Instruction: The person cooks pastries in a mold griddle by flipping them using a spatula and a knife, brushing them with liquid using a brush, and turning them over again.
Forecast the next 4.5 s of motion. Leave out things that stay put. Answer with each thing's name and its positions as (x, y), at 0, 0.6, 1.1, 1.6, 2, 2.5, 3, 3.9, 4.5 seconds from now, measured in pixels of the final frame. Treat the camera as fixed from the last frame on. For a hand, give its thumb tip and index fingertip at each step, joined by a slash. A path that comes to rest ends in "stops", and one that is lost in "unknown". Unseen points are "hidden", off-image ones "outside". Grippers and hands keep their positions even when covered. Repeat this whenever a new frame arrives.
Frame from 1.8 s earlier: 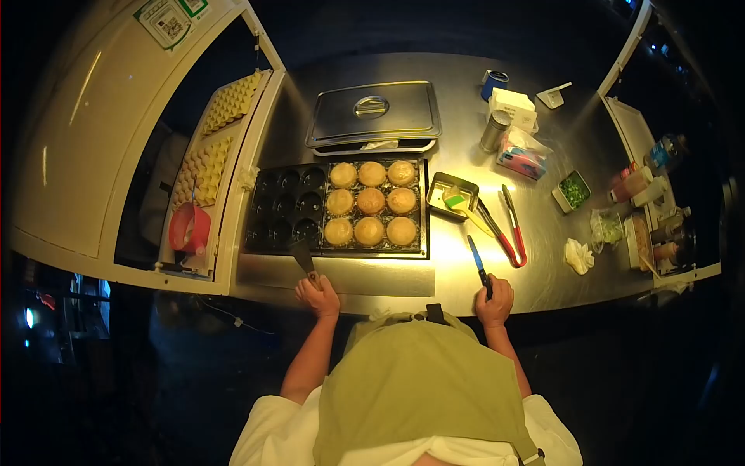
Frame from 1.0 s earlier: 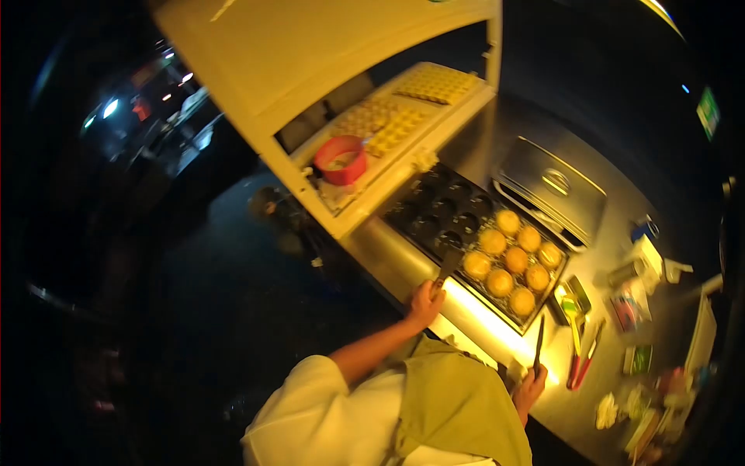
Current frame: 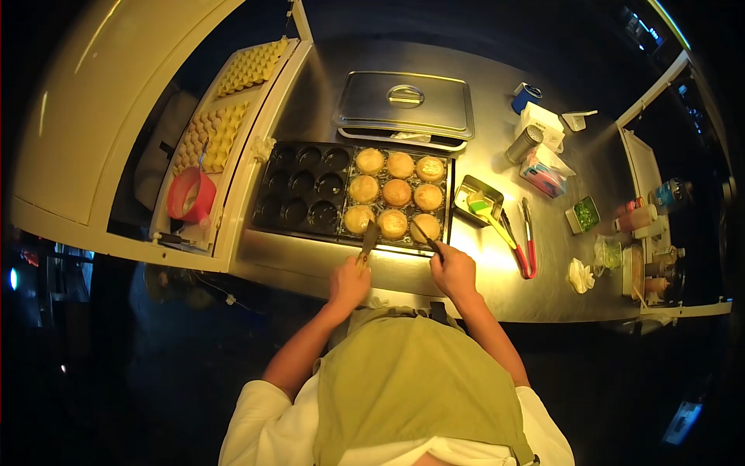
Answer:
metal spatula with wooden handle: (368, 245) (397, 237) (396, 236) (364, 229) (344, 214) (342, 210) (346, 208) (374, 214) (380, 210)
black-handled knife: (428, 240) (458, 255) (461, 258) (448, 234) (383, 183) (389, 182) (389, 196) (424, 193) (433, 189)
left hand: (368, 268)/(358, 267) (391, 259)/(383, 256) (390, 259)/(381, 256) (365, 253)/(357, 250) (344, 225)/(344, 231) (344, 217)/(346, 223) (346, 218)/(343, 223) (366, 226)/(370, 233) (373, 216)/(377, 227)
right hand: (436, 257)/(434, 248) (464, 266)/(464, 266) (472, 272)/(470, 264) (460, 250)/(457, 243) (390, 191)/(397, 191) (414, 178)/(411, 186) (393, 204)/(397, 203) (432, 200)/(436, 199) (457, 193)/(450, 192)

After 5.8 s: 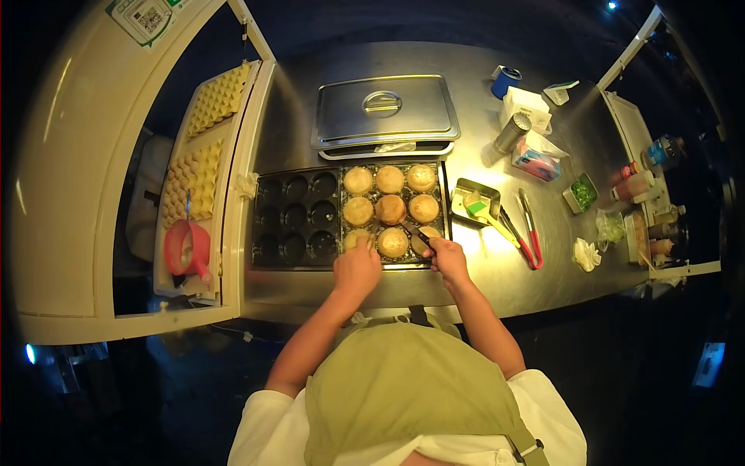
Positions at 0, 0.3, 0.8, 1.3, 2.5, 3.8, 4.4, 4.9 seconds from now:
metal spatula with wooden handle: (371, 234) (372, 233) (377, 230) (391, 222) (338, 202) (345, 194) (378, 231) (364, 237)
black-handled knife: (417, 233) (419, 232) (408, 218) (421, 209) (380, 177) (371, 179) (408, 217) (407, 237)
darker browned round pastry: (391, 210) (390, 209) (389, 210) (402, 196) hidden (423, 186) stops
pale golden round pastry: (357, 181) (357, 181) (357, 181) (357, 181) (357, 181) (358, 177) (389, 208) (391, 210)
left hand: (374, 251)/(365, 246) (370, 242)/(364, 244) (378, 237)/(377, 247) (390, 237)/(392, 241) (335, 209)/(339, 221) (346, 203)/(348, 209) (378, 240)/(379, 245) (363, 253)/(362, 264)
right hand: (431, 241)/(427, 248) (428, 243)/(429, 236) (426, 240)/(422, 226) (443, 242)/(437, 223) (386, 181)/(394, 182) (385, 201)/(382, 187) (425, 249)/(423, 231) (421, 256)/(418, 241)

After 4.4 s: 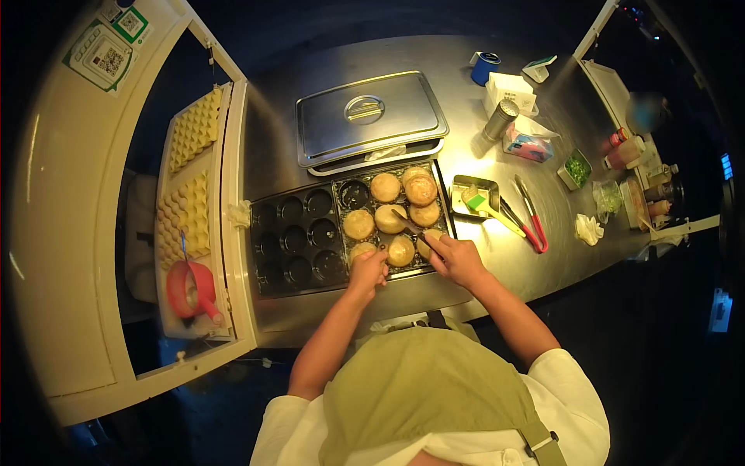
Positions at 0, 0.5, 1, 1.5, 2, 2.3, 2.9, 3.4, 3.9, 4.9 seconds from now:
metal spatula with wooden handle: (383, 243) (371, 253) (372, 246) (367, 243) (373, 240) (396, 214) (387, 220) (386, 224) (354, 223) (384, 278)
black-handled knife: (412, 225) (414, 245) (421, 242) (416, 240) (437, 231) (460, 211) (431, 217) (411, 211) (371, 200) (473, 265)
darker browned round pastry: (421, 190) (421, 190) (421, 190) (421, 190) (421, 190) (421, 190) (407, 195) (393, 200) (355, 193) (353, 194)
left hand: (385, 252)/(387, 257) (372, 269)/(373, 279) (375, 265)/(367, 265) (370, 266)/(363, 265) (373, 262)/(369, 261) (398, 238)/(388, 230) (394, 232)/(394, 243) (393, 235)/(393, 246) (360, 227)/(363, 233) (392, 314)/(391, 302)
right hand: (433, 255)/(429, 237) (431, 263)/(425, 248) (430, 247)/(431, 242) (426, 244)/(425, 240) (455, 243)/(448, 236) (474, 224)/(471, 220) (442, 235)/(442, 221) (433, 239)/(430, 223) (397, 220)/(389, 205) (480, 286)/(483, 281)

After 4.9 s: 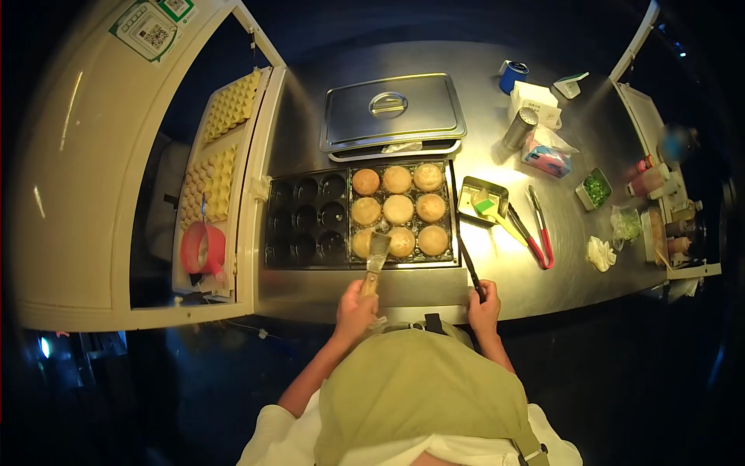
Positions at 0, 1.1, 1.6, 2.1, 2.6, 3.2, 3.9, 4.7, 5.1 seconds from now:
metal spatula with wooden handle: (375, 261) (284, 280) stops
black-handled knife: (470, 267) (493, 265) (494, 265) (495, 266) (498, 269) stops
left hand: (377, 297)/(378, 286) (301, 298)/(292, 299) (301, 296)/(292, 296) (302, 295)/(293, 297) (301, 295)/(293, 298) (303, 295)/(293, 296) (301, 293)/(292, 294) stops
right hand: (474, 289)/(477, 285) (499, 288)/(505, 281) (499, 289)/(505, 282) (500, 290)/(506, 282) (502, 290)/(508, 283) stops

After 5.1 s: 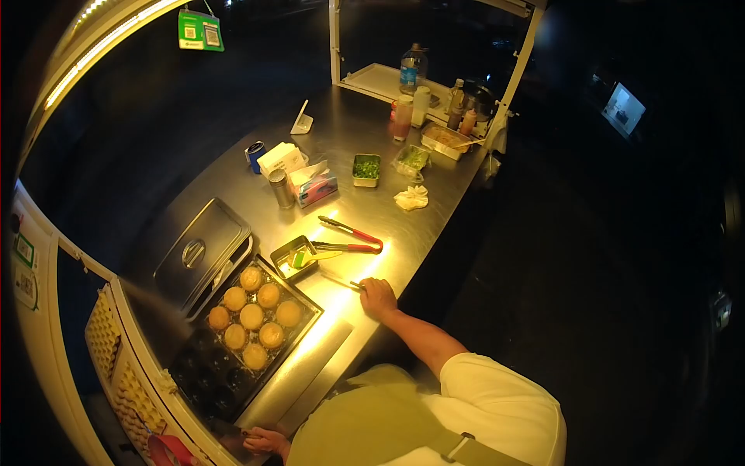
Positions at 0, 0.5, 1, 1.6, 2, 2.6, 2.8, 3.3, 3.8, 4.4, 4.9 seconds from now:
right hand: (364, 292)/(364, 287) (364, 293)/(364, 286) (364, 293)/(363, 286) (364, 292)/(363, 285) (364, 292)/(362, 284) (363, 291)/(362, 284) (363, 291)/(361, 284) (362, 291)/(360, 285) (360, 292)/(359, 286) (324, 260)/(332, 251) (304, 242)/(303, 244)

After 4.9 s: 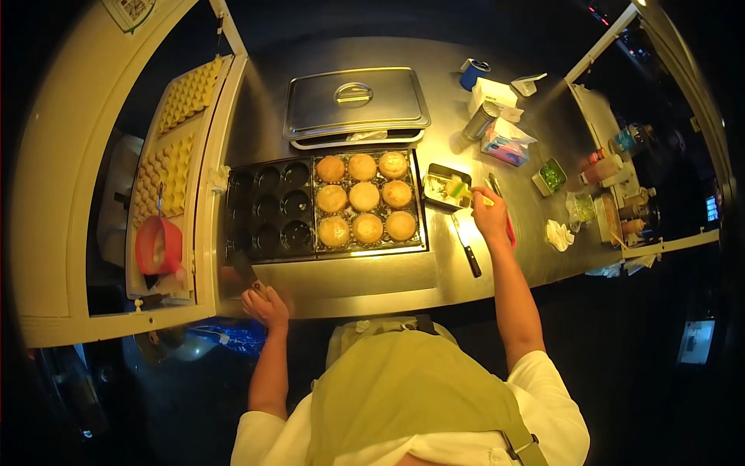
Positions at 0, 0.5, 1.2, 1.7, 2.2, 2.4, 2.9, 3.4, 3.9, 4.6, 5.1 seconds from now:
green and yellow basting brush: (470, 195) (480, 198) (473, 212) (478, 209) (473, 200) (396, 174) (361, 168) (367, 171) (333, 186) (414, 181) (384, 183)
right hand: (479, 190)/(474, 190) (487, 201)/(481, 199) (480, 224)/(477, 217) (484, 232)/(481, 223) (483, 206)/(480, 200) (411, 162)/(405, 165) (363, 142)/(362, 152) (371, 156)/(366, 162) (335, 178)/(331, 182) (417, 171)/(412, 176) (381, 182)/(377, 181)

